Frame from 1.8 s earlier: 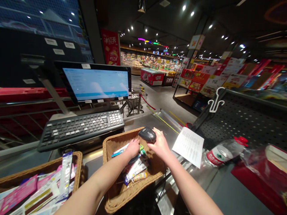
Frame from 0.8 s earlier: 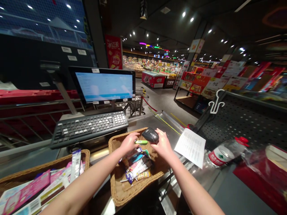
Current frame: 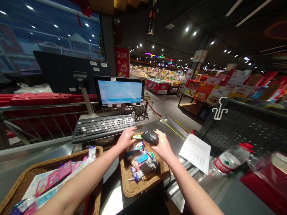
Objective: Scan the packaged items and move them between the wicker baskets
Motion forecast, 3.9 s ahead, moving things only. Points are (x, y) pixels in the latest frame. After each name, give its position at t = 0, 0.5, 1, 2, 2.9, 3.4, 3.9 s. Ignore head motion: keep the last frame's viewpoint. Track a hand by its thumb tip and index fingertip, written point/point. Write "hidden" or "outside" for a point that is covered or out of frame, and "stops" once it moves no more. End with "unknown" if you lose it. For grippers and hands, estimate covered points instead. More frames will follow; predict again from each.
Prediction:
black handheld barcode scanner: (150, 137) (139, 141) (131, 146) (110, 158) (90, 173) (97, 170) (125, 154)
lime green flat pack: (137, 137) (128, 133) (117, 136) (95, 145) (73, 170) (71, 173) (71, 173)
left hand: (135, 138)/(135, 138) (122, 136)/(124, 134) (110, 139)/(112, 137) (87, 151)/(89, 148) (62, 176)/(68, 173) (66, 168)/(69, 172) (111, 156)/(111, 156)
right hand: (152, 145)/(150, 135) (142, 150)/(138, 140) unknown

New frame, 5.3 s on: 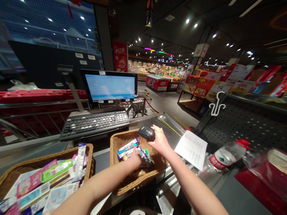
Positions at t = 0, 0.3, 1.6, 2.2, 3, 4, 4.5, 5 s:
black handheld barcode scanner: (147, 133) (146, 133) (140, 133) (133, 137) (115, 143) (82, 156) (63, 169) (58, 174)
white stick packet with purple ends: (140, 152) hidden (128, 132) (119, 126) (102, 129) (64, 146) (33, 172) (10, 183)
right hand: (148, 141)/(147, 132) (147, 141)/(146, 132) (140, 142)/(140, 134) (134, 146)/(133, 136) (117, 153)/(116, 143) (85, 168)/(81, 158) (66, 182)/(62, 173) (62, 186)/(56, 177)

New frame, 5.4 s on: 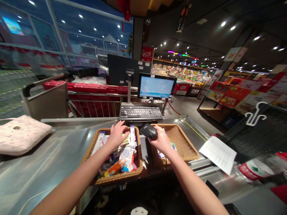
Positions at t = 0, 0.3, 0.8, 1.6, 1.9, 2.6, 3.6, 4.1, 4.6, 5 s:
black handheld barcode scanner: (149, 131) (164, 128) (180, 128) (187, 127) (187, 128) (184, 127) (171, 128) (164, 130) (158, 132) (152, 134)
white stick packet with purple ends: hidden hidden hidden (168, 143) (171, 140) (165, 127) (155, 118) (147, 118) (142, 119) (131, 124)
left hand: (128, 132)/(127, 130) (150, 134)/(150, 131) (173, 149)/(171, 144) (170, 153)/(171, 153) (170, 144)/(168, 142) (167, 129)/(167, 130) (155, 121)/(153, 125) (146, 121)/(144, 125) (140, 123)/(140, 127) (129, 127)/(128, 132)
right hand: (151, 139)/(149, 131) (166, 135)/(164, 128) (180, 135)/(181, 127) (188, 134)/(188, 126) (188, 135)/(189, 127) (185, 134)/(185, 126) (173, 135)/(170, 127) unknown

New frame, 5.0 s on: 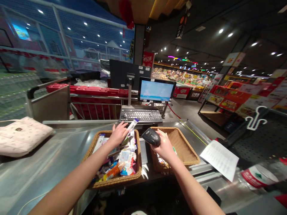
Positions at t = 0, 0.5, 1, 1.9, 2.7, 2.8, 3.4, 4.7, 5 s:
black handheld barcode scanner: (152, 137) (141, 141) (129, 145) (166, 134) (182, 126) stops
white stick packet with purple ends: (131, 127) (116, 143) (105, 151) stops
left hand: (129, 130)/(128, 134) (113, 146)/(111, 149) (104, 157)/(100, 160) (154, 143)/(154, 141) (160, 145)/(160, 141) (161, 144)/(160, 141) (162, 143)/(161, 140) (167, 141)/(167, 140) (166, 137)/(165, 139)
right hand: (154, 145)/(151, 136) (144, 149)/(140, 141) (132, 153)/(128, 146) (167, 142)/(167, 134) (183, 131)/(183, 126) stops

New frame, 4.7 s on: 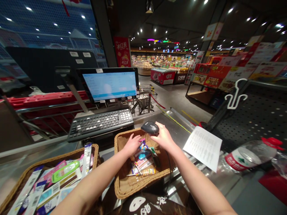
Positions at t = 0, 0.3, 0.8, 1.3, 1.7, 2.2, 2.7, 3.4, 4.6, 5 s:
black handheld barcode scanner: (150, 128) (150, 128) (150, 128) (150, 128) (150, 127) (150, 126) (130, 132) (109, 144) (61, 174) (52, 183)
blue stick packet: (141, 144) (141, 144) (141, 144) (141, 144) (141, 148) (140, 136) (108, 129) (80, 139) (21, 181) (31, 180)
left hand: (140, 147)/(141, 146) (138, 143)/(139, 145) (136, 157)/(140, 153) (139, 158)/(140, 153) (137, 151)/(139, 149) (132, 135)/(133, 137) (107, 126)/(108, 128) (80, 136)/(83, 137) (11, 186)/(16, 184) (15, 188)/(25, 183)
right hand: (152, 136)/(150, 127) (151, 136)/(150, 127) (151, 135)/(150, 127) (151, 136)/(150, 127) (151, 135)/(150, 127) (150, 133)/(150, 125) (132, 141)/(130, 131) (113, 154)/(109, 144) (67, 186)/(61, 175) (57, 196)/(51, 187)

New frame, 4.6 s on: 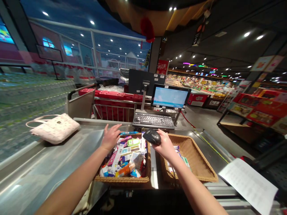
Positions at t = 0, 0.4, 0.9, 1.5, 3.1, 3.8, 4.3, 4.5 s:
black handheld barcode scanner: (152, 137) (147, 139) (154, 138) (182, 135) (191, 131) (189, 131) (184, 129) (180, 129)
blue stick packet: (129, 133) (124, 136) (122, 136) (120, 135) stops
yellow-orange candy tube: hidden hidden hidden hidden (172, 148) (173, 136) (166, 123) (164, 121)
left hand: (120, 134)/(121, 134) (116, 137)/(118, 137) (121, 132)/(125, 128) (165, 142)/(170, 138) (171, 149)/(170, 148) (164, 136)/(165, 137) (158, 125)/(158, 126) (155, 124)/(155, 125)
right hand: (154, 144)/(152, 137) (150, 147)/(147, 141) (156, 146)/(154, 139) (183, 142)/(181, 135) (192, 137)/(191, 130) (189, 136)/(189, 131) (184, 135)/(183, 129) (180, 135)/(179, 129)

